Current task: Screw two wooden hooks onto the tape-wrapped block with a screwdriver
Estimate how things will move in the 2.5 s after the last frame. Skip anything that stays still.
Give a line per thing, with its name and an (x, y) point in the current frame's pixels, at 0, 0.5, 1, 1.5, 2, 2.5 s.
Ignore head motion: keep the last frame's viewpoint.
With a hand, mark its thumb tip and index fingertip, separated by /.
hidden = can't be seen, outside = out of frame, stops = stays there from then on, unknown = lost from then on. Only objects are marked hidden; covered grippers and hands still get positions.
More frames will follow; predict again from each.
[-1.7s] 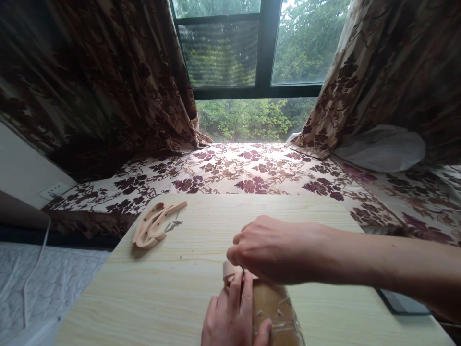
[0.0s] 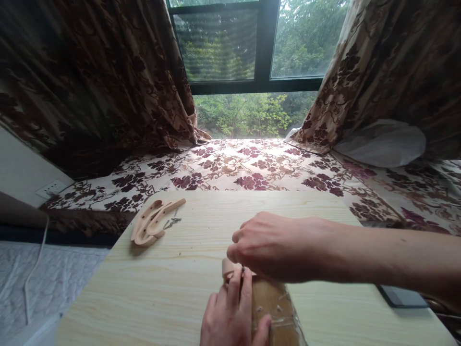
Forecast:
right hand: (252, 260)/(253, 269) (251, 260)/(251, 267) (247, 258)/(248, 263) stops

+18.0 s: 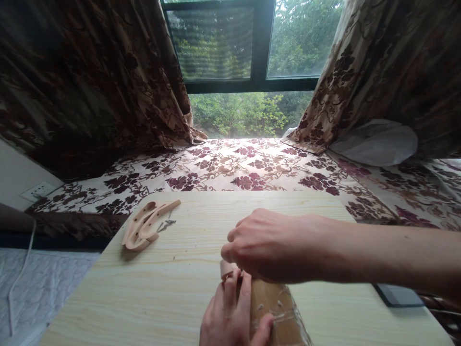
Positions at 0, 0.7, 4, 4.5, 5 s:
right hand: (247, 260)/(247, 268) (245, 257)/(246, 263) (239, 234)/(250, 240) (236, 233)/(250, 241) (239, 230)/(247, 236)

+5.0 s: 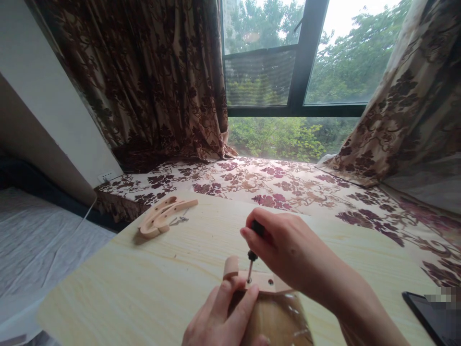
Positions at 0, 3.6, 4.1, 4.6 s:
right hand: (246, 232)/(255, 243) (246, 240)/(254, 251) (247, 239)/(257, 249) (244, 242)/(259, 256)

